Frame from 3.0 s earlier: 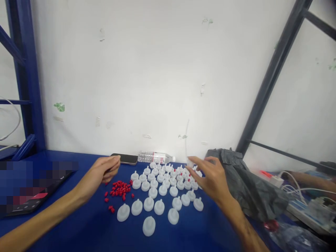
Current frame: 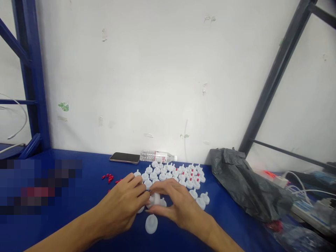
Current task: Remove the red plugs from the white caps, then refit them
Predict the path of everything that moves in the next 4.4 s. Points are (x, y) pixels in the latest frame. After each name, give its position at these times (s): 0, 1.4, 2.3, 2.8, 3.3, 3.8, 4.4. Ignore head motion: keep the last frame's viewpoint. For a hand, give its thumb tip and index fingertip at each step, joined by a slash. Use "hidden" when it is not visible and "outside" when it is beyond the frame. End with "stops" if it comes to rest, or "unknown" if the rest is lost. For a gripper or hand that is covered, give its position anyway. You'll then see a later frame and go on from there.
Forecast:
white plastic spout cap: (155, 200) (197, 179) hidden hidden hidden hidden hidden
white plastic spout cap: hidden hidden (159, 202) (158, 203) (189, 171) (198, 178) hidden
left hand: (139, 206)/(145, 207) (126, 176)/(129, 177) (148, 204)/(148, 209) unknown
right hand: (146, 217)/(147, 193) (199, 175)/(197, 177) (149, 218)/(151, 194) (148, 214)/(148, 195) (185, 172)/(182, 168) (197, 176)/(198, 177) (196, 175)/(195, 179)

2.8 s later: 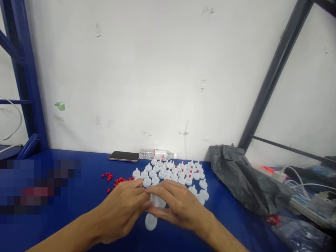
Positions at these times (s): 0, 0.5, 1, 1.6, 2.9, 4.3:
white plastic spout cap: (157, 201) (188, 168) (198, 175) hidden hidden hidden
white plastic spout cap: hidden hidden hidden hidden (153, 195) (198, 175)
right hand: (147, 212)/(147, 193) (185, 169)/(181, 166) (197, 173)/(198, 174) (195, 172)/(194, 176) (153, 205)/(149, 185) (199, 172)/(198, 174)

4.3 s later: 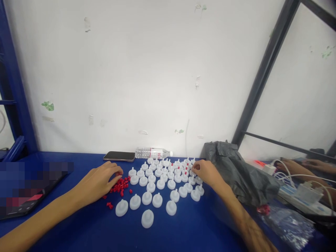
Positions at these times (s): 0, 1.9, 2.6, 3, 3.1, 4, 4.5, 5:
white plastic spout cap: hidden (163, 191) (186, 172) hidden hidden hidden hidden hidden
white plastic spout cap: hidden hidden hidden hidden hidden (188, 166) (153, 191) (151, 190)
left hand: (120, 174)/(121, 177) (129, 186)/(124, 198) (121, 170)/(123, 175) (122, 173)/(125, 176) (123, 174)/(125, 177) (123, 176)/(124, 181) (139, 194)/(144, 187) unknown
right hand: (194, 169)/(193, 170) (156, 198)/(154, 185) (186, 169)/(185, 171) (186, 172)/(185, 173) (186, 172)/(185, 174) (182, 165)/(182, 165) (152, 201)/(146, 183) (154, 195)/(149, 175)

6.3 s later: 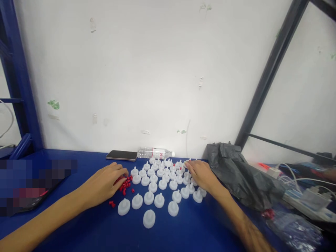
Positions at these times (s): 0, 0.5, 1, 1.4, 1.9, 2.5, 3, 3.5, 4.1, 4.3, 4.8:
white plastic spout cap: hidden (153, 199) (166, 182) (193, 165) (190, 167) hidden hidden hidden hidden hidden hidden
white plastic spout cap: hidden hidden hidden hidden hidden (182, 166) (153, 197) (150, 196) (183, 169) (182, 168) hidden
left hand: (125, 175)/(127, 180) (141, 197)/(147, 194) (128, 176)/(119, 190) (122, 166)/(119, 172) (124, 174)/(127, 178) (124, 175)/(125, 179) (142, 195)/(148, 192) (139, 197)/(140, 202) (121, 159)/(110, 173) (129, 172)/(125, 179) (130, 179)/(126, 186)
right hand: (187, 164)/(186, 166) (149, 208)/(145, 191) (165, 184)/(160, 174) (188, 161)/(187, 162) (189, 163)/(187, 165) (180, 168)/(177, 163) (153, 206)/(153, 172) (150, 203)/(144, 181) (178, 169)/(173, 167) (182, 165)/(177, 165) (178, 169)/(172, 168)

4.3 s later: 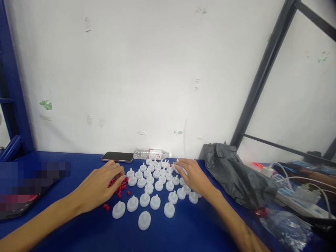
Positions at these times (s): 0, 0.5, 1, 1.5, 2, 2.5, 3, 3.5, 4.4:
white plastic spout cap: hidden hidden (174, 167) (145, 199) (163, 170) hidden hidden hidden hidden
left hand: (124, 174)/(120, 181) (125, 180)/(121, 188) (122, 179)/(123, 185) (136, 199)/(133, 202) unknown
right hand: (178, 166)/(173, 166) (174, 170)/(169, 169) (170, 170)/(168, 163) (145, 203)/(135, 200) (165, 180)/(158, 178) (172, 169)/(167, 163) (172, 172)/(166, 169) (174, 168)/(168, 170) (196, 156)/(191, 161)

